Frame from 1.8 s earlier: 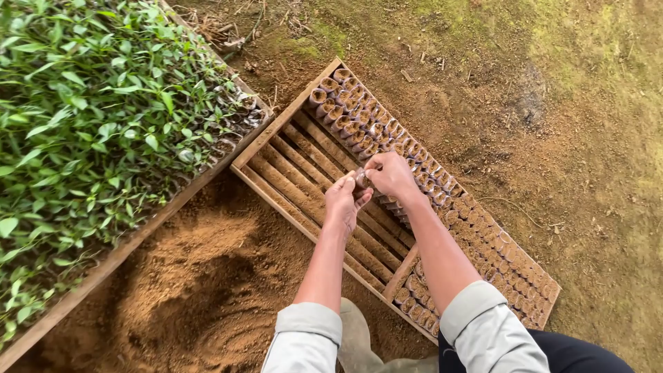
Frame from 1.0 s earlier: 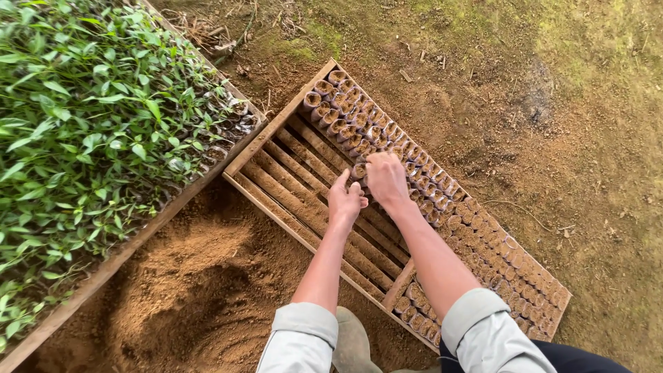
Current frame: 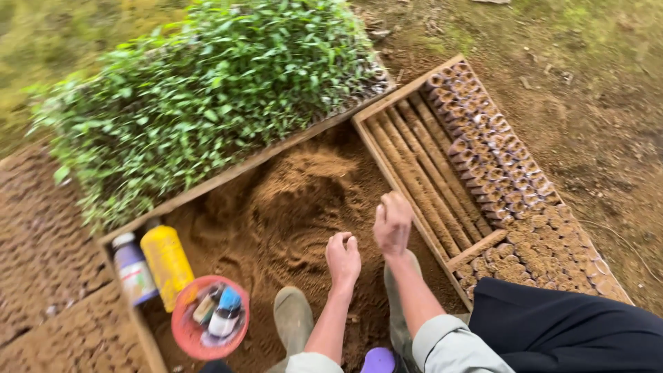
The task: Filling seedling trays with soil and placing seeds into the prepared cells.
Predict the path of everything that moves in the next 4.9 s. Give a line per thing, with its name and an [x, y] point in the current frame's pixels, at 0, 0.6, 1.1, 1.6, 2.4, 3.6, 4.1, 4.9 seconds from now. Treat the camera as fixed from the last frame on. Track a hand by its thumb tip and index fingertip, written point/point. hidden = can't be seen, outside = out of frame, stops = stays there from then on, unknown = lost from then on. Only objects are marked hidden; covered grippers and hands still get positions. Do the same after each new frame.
small soil-filled plastic seedling bag: hidden hidden hidden [309, 248] [309, 254] [324, 264] [320, 262] [315, 260]
left hand: [353, 240]/[352, 236] [317, 269]/[319, 264] [302, 274]/[305, 268] [301, 257]/[303, 251] [295, 252]/[305, 246] [305, 249]/[322, 249] [308, 250]/[317, 250] [310, 251]/[308, 251]
right hand: [380, 203]/[381, 195] [313, 213]/[317, 204] [304, 213]/[312, 212] [303, 252]/[305, 249] [317, 258]/[314, 251] [325, 249]/[322, 247] [327, 252]/[324, 250] [318, 267]/[319, 268]

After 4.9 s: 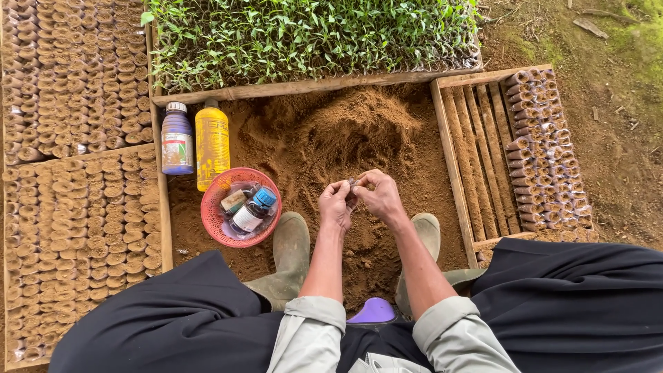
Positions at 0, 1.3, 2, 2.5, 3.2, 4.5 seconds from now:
small soil-filled plastic seedling bag: [351, 188] [355, 185] [358, 184] [352, 192] [354, 189] [334, 185]
left hand: [346, 182]/[344, 181] [349, 175]/[352, 176] [350, 176]/[350, 179] [343, 179]/[344, 186] [344, 183]/[351, 179] [320, 184]/[332, 177]
right hand: [356, 192]/[357, 192] [362, 176]/[363, 177] [361, 177]/[356, 175] [358, 186]/[358, 183] [365, 180]/[365, 180] [354, 195]/[367, 180]

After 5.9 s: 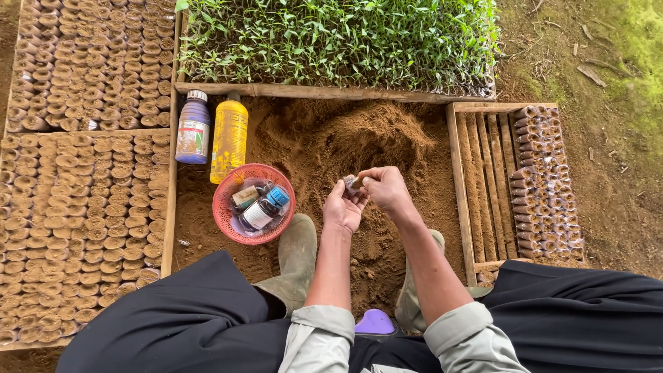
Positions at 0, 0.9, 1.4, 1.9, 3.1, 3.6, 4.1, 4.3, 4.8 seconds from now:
right hand: [366, 181]/[358, 175] [373, 226]/[366, 218] [386, 188]/[386, 182] [367, 176]/[366, 170] [352, 216]/[345, 195] [383, 230]/[374, 229] [374, 180]/[370, 173] [365, 180]/[362, 174] [368, 177]/[362, 170]

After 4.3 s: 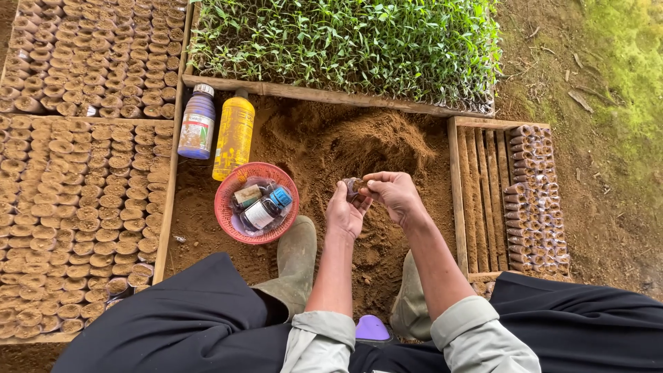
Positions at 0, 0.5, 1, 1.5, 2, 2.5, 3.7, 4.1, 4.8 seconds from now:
right hand: [370, 184]/[367, 178] [373, 181]/[367, 175] [380, 217]/[394, 214] [335, 236]/[344, 212] [376, 215]/[373, 210] [368, 177]/[364, 172] [382, 181]/[385, 178] [342, 219]/[363, 196] [388, 221]/[387, 217]

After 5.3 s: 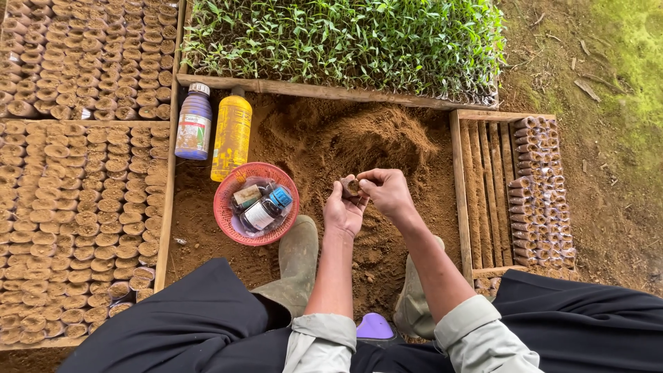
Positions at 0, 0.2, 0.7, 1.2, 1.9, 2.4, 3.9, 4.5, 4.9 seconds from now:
small soil-filled plastic seedling bag: [351, 188] [351, 189] [347, 188] [349, 189] [353, 194] [353, 194] [500, 196] [492, 196] [488, 197]
left hand: [334, 180]/[350, 175] [332, 180]/[348, 175] [330, 183]/[344, 176] [331, 183]/[347, 177] [333, 181]/[349, 179] [340, 183]/[356, 181] [492, 187]/[483, 188] [511, 181]/[502, 191] [507, 181]/[494, 191]
right hand: [362, 182]/[358, 176] [358, 186]/[348, 179] [365, 237]/[381, 221] [381, 222]/[380, 218] [360, 183]/[354, 179] [360, 187]/[363, 183] [516, 193]/[517, 189] [502, 195]/[500, 193] [499, 196]/[497, 195]

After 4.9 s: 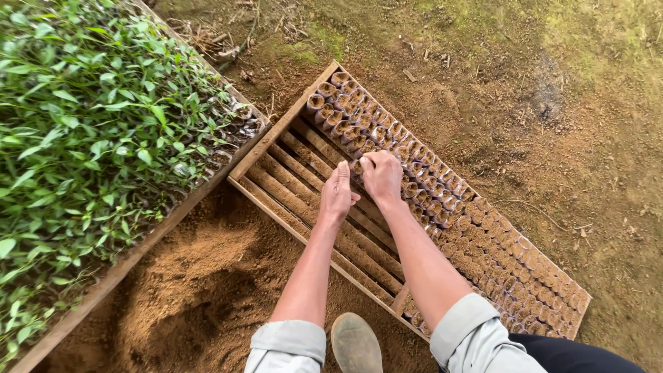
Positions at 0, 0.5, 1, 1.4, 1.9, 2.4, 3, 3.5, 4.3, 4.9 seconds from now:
left hand: [344, 163]/[349, 167] [254, 306]/[248, 299] outside outside outside outside outside outside outside outside
right hand: [363, 158]/[362, 157] [271, 286]/[268, 285] [237, 353]/[227, 356] outside outside outside outside outside outside outside

